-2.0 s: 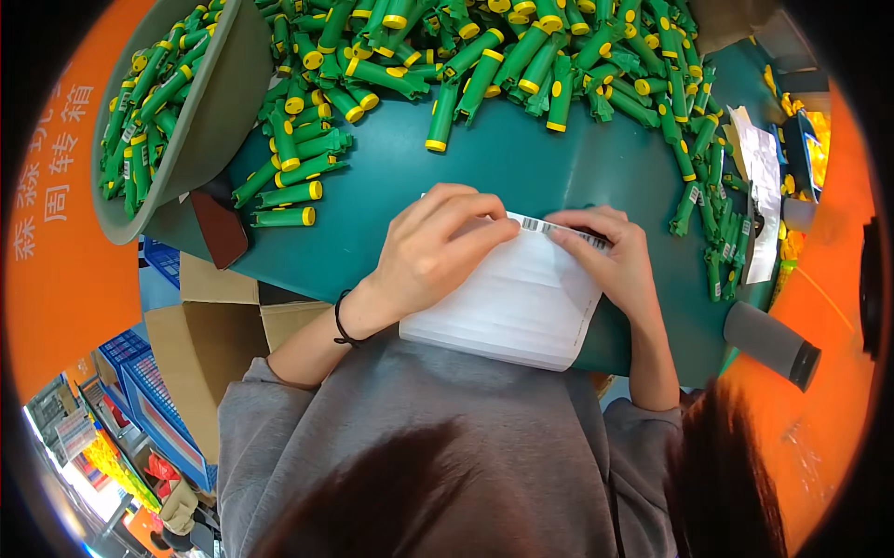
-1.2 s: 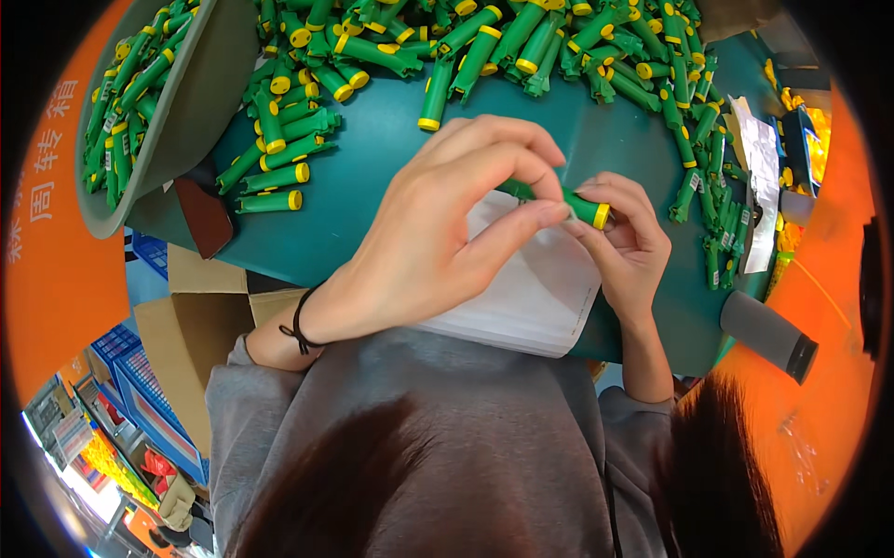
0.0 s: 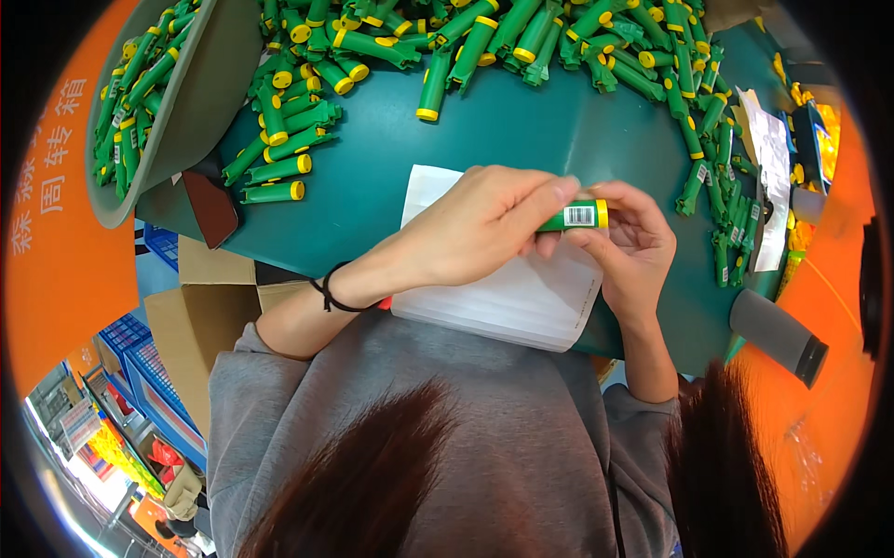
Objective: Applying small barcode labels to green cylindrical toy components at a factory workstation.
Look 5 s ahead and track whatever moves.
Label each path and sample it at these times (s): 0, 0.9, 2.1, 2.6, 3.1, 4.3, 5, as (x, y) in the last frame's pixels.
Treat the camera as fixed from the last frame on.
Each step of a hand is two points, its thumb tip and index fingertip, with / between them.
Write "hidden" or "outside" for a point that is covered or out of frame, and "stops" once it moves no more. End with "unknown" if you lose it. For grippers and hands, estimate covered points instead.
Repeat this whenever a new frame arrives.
green toy cylinder with yellow cap: hidden hidden (558, 181) (554, 200) (556, 213) hidden hidden
small barcode label: hidden (524, 199) (499, 113) (568, 202) (580, 216) hidden hidden
small barcode label: (544, 203) (544, 203) (544, 203) (544, 203) (544, 203) (544, 203) (527, 199)
left hand: (584, 190)/(557, 235) (499, 210)/(520, 188) (501, 185)/(477, 109) (543, 204)/(541, 184) (560, 209)/(563, 200) (133, 52)/(133, 36) (505, 205)/(515, 193)
right hand: (566, 239)/(590, 184) (565, 215)/(562, 203) (561, 198)/(558, 165) (571, 236)/(588, 184) (571, 241)/(585, 190) (585, 230)/(599, 204) (580, 215)/(575, 200)

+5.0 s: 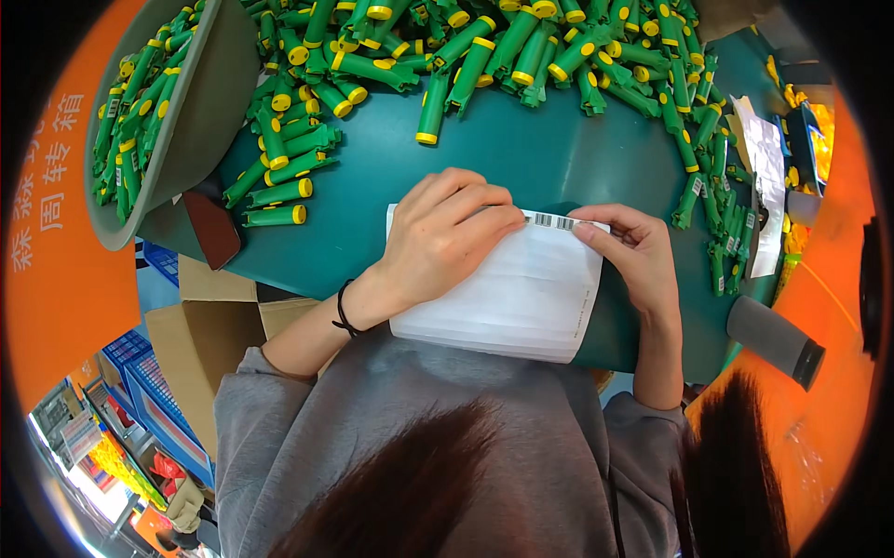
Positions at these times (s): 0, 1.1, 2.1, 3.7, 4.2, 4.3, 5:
small barcode label: (525, 218) (530, 218) (592, 232) hidden hidden hidden hidden
small barcode label: (543, 219) (543, 219) (543, 219) (543, 219) (543, 216) (544, 215) (529, 204)
left hand: (504, 224)/(514, 212) (509, 217)/(505, 206) (566, 227)/(566, 214) (435, 173)/(434, 136) (529, 228)/(535, 209) (522, 224)/(535, 206) (511, 211)/(508, 199)
right hand: (578, 231)/(572, 217) (581, 204)/(575, 182) (580, 254)/(605, 204) (566, 229)/(567, 215) (577, 222)/(570, 207) (579, 222)/(572, 207) (677, 142)/(692, 127)

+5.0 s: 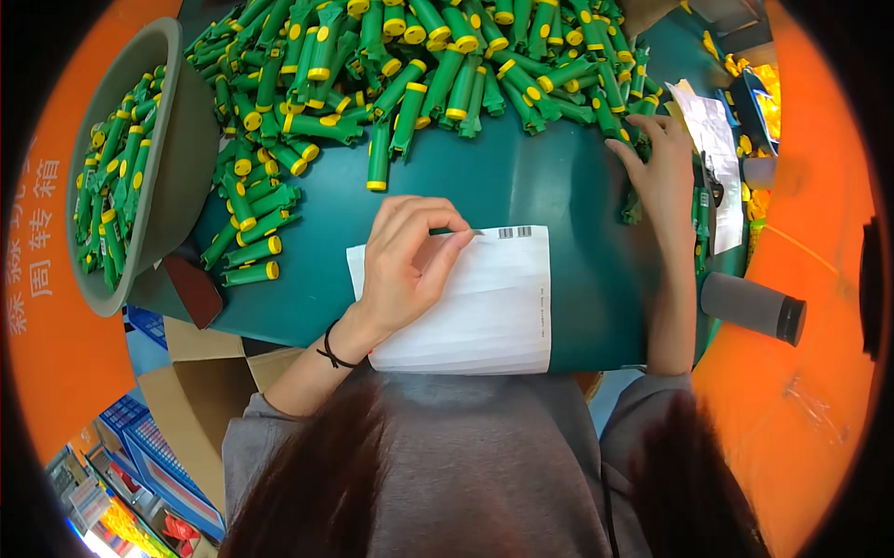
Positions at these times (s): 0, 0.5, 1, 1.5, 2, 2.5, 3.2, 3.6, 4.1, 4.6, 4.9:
green toy cylinder with yellow cap: (637, 144) (524, 223) (502, 229) (501, 241) (505, 244) (492, 251) hidden hidden hidden hidden hidden
green toy cylinder with yellow cap: (605, 114) (605, 114) (605, 114) (605, 114) (605, 114) (605, 114) (605, 114) (605, 114) (607, 128) (510, 238) (524, 261)
small barcode label: (476, 232) (491, 146) (460, 146) (524, 243) (527, 245) (521, 250) hidden hidden hidden hidden hidden
small barcode label: (506, 233) hidden hidden hidden hidden hidden (513, 236) (511, 235) (490, 219) (527, 238) (547, 242)
left hand: (463, 240)/(457, 230) (487, 248)/(464, 159) (477, 227)/(451, 158) (509, 247)/(505, 235) (510, 246)/(502, 234) (518, 254)/(511, 247) (496, 251)/(501, 229) (494, 249)/(498, 235) (470, 227)/(472, 212) (497, 237)/(495, 220) (523, 240)/(522, 228)
right hand: (616, 142)/(628, 124) (544, 209)/(514, 204) (525, 258)/(530, 213) (523, 267)/(528, 219) (523, 269)/(525, 221) (518, 272)/(518, 223) (530, 236)/(519, 224) (529, 232)/(520, 222) (609, 157)/(621, 136) (539, 250)/(551, 217) (536, 266)/(559, 221)

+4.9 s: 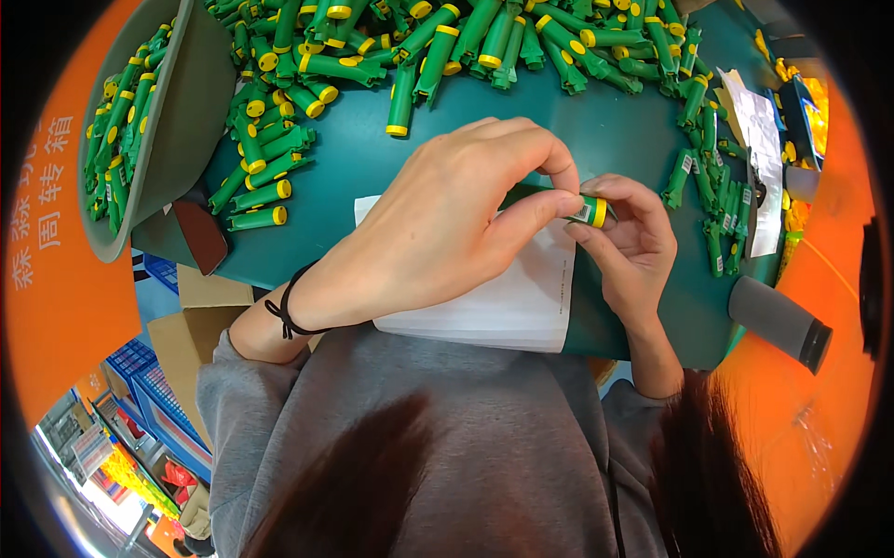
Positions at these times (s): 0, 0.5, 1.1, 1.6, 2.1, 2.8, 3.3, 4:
green toy cylinder with yellow cap: (556, 204) (577, 207) (531, 193) hidden hidden hidden hidden hidden
green toy cylinder with yellow cap: (615, 38) (615, 38) (615, 38) (615, 38) (615, 38) (582, 38) (552, 186) (566, 199)
small barcode label: (581, 211) (584, 213) (550, 194) hidden hidden hidden hidden hidden
small barcode label: (552, 198) (552, 198) (552, 198) (552, 198) (560, 202) (527, 169) (573, 193) (590, 208)
left hand: (555, 203)/(555, 189) (564, 207)/(560, 190) (538, 170)/(517, 189) (455, 165)/(459, 139) (536, 214)/(546, 198) (507, 178)/(504, 161) (540, 190)/(541, 177) (567, 203)/(565, 188)
right hand: (566, 237)/(597, 189) (573, 236)/(609, 188) (566, 225)/(601, 160) (567, 209)/(562, 195) (574, 206)/(564, 191) (573, 56)/(588, 34) (571, 216)/(584, 169) (571, 228)/(585, 177)

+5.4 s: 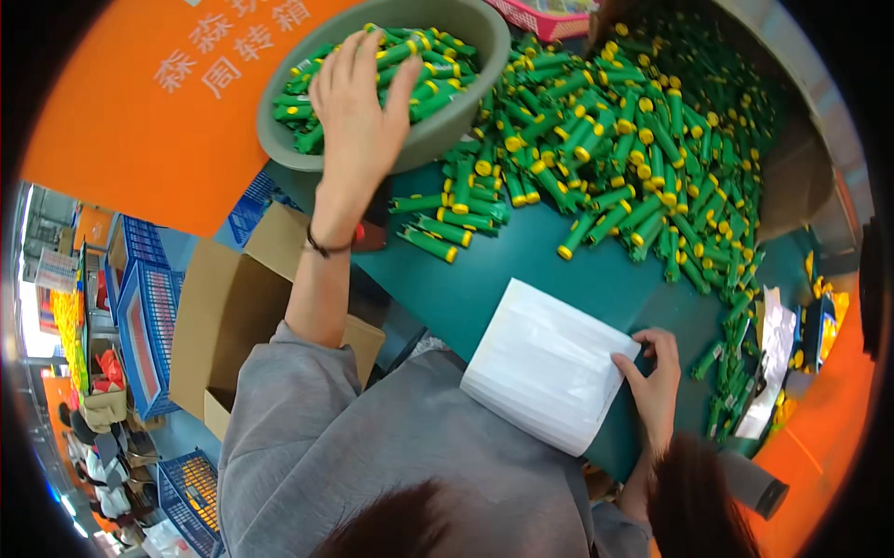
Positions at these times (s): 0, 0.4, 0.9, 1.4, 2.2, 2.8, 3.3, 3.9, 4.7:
white barcode label sheet: (548, 365) (570, 376) (570, 371) (575, 370) (570, 398) (578, 377) (594, 370) (577, 369) (579, 370)
left hand: (425, 72)/(403, 46) (531, 321)/(527, 300) (531, 321)/(566, 300) (551, 321)/(563, 300) (552, 321)/(565, 305) (577, 302)/(581, 289) (576, 292)/(593, 277) (569, 307)/(581, 298) (571, 313)/(582, 303)
right hand: (626, 359)/(643, 336) (657, 371)/(664, 361) (643, 379)/(653, 359) (630, 382)/(647, 359) (642, 374)/(641, 374) (606, 331)/(615, 303) (608, 333)/(611, 311) (600, 346)/(605, 325) (601, 338)/(606, 316)

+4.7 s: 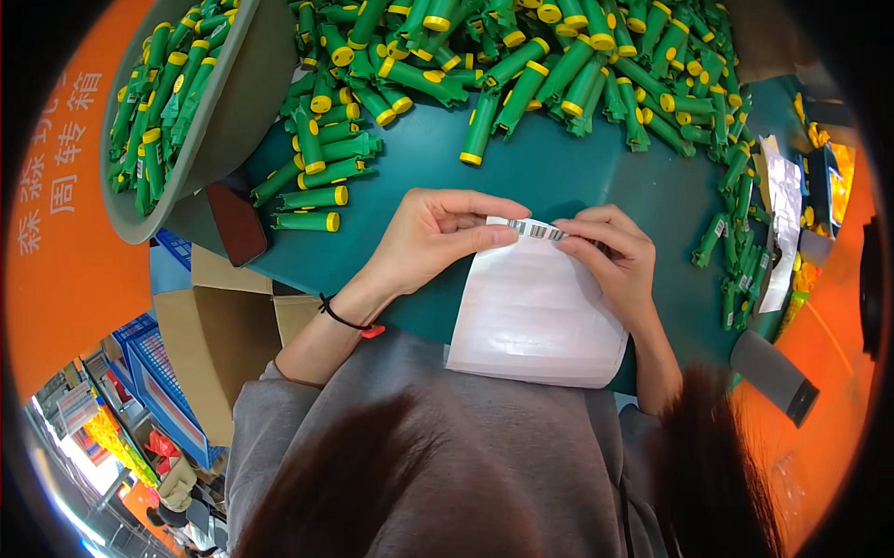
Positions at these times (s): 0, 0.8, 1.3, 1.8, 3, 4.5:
green toy cylinder with yellow cap: (631, 117) (631, 117) (631, 117) (631, 117) (631, 117) (626, 234)
small barcode label: (517, 226) (517, 226) (517, 226) (509, 222) (588, 236) (627, 155)
left hand: (505, 236)/(517, 214) (490, 223)/(497, 202) (491, 223)/(497, 201) (486, 224)/(495, 205) (550, 222)/(561, 192) (601, 246)/(599, 145)
right hand: (560, 245)/(556, 219) (553, 243)/(546, 225) (532, 236)/(531, 206) (528, 237)/(526, 205) (600, 245)/(583, 219) (647, 258)/(648, 205)

